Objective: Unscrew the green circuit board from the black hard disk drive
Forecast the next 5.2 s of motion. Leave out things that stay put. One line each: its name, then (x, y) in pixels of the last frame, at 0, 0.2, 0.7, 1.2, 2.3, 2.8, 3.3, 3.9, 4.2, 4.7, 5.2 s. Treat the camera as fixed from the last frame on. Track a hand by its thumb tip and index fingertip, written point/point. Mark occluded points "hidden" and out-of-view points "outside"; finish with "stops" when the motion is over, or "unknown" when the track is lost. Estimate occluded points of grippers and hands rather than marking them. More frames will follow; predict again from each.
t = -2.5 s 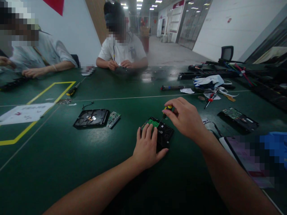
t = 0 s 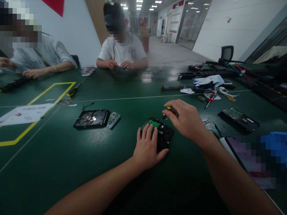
right hand: (172, 111)/(169, 109) (172, 110)/(169, 107) (172, 111)/(167, 109) (174, 112)/(168, 106) (173, 110)/(167, 106) (173, 109)/(167, 109) (171, 111)/(169, 110) (175, 112)/(166, 108) (173, 111)/(167, 107) (174, 112)/(166, 105) (172, 111)/(165, 104)

